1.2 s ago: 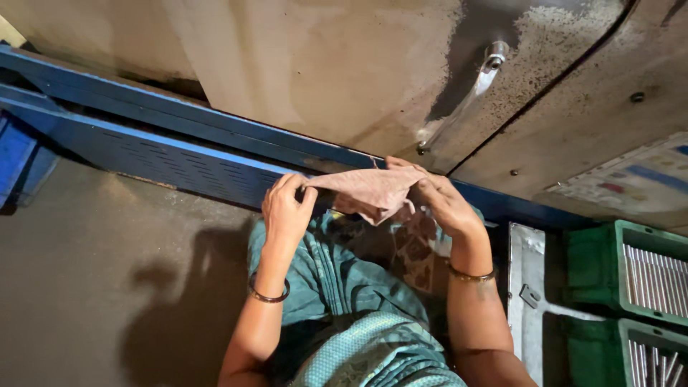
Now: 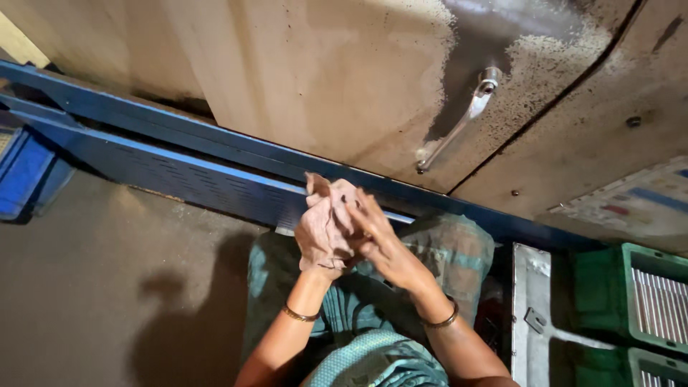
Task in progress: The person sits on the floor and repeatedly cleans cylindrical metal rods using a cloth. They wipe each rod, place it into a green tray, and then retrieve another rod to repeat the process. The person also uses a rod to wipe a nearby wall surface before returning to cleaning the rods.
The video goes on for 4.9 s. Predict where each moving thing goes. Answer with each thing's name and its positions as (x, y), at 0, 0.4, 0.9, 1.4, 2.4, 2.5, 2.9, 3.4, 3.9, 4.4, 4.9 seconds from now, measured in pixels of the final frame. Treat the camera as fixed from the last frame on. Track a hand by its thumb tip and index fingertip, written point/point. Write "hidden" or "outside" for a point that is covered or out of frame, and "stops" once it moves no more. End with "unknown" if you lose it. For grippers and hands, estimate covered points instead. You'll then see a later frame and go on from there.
pink cloth rag: (328, 224) (362, 219) (341, 219) (374, 221) (333, 206) (333, 204) (370, 225) (362, 218) (551, 258) (603, 320) (571, 316)
left hand: (330, 199)/(342, 193) (366, 211)/(377, 206) (351, 192)/(359, 181) (393, 206)/(396, 195) (357, 195)/(357, 179) (349, 196)/(349, 178) (384, 222)/(384, 203) (378, 211)/(373, 178) (511, 289)/(545, 262) (548, 310)/(561, 292) (573, 313)/(579, 300)
right hand: (365, 246)/(355, 203) (355, 229)/(350, 215) (353, 237)/(358, 207) (441, 243)/(421, 177) (375, 239)/(356, 222) (373, 236)/(361, 217) (372, 233)/(359, 228) (466, 221)/(450, 201) (554, 256)/(546, 248) (616, 303)/(595, 307) outside

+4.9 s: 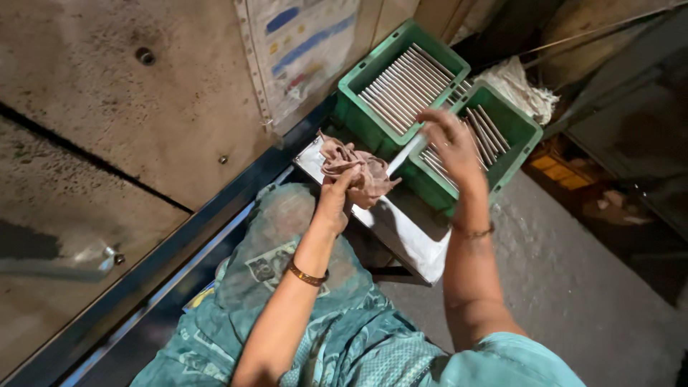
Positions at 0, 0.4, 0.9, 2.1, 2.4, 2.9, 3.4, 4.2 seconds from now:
pink cloth rag: (357, 172) (371, 182) (349, 174) (301, 218) (287, 228) (324, 245) (338, 193) (347, 142)
cylindrical metal rod: hidden hidden hidden hidden (229, 215) (310, 204) (403, 122) (288, 175)
left hand: (355, 172)/(351, 153) (370, 188)/(359, 155) (339, 167)/(349, 157) (261, 204)/(259, 182) (265, 209)/(260, 197) (324, 228)/(310, 218) (334, 170)/(316, 164) (264, 171)/(261, 171)
right hand: (425, 131)/(422, 116) (453, 139)/(455, 120) (448, 133)/(448, 120) (299, 224)/(314, 227) (294, 240)/(293, 235) (306, 186)/(299, 190) (407, 124)/(394, 114) (295, 182)/(285, 141)

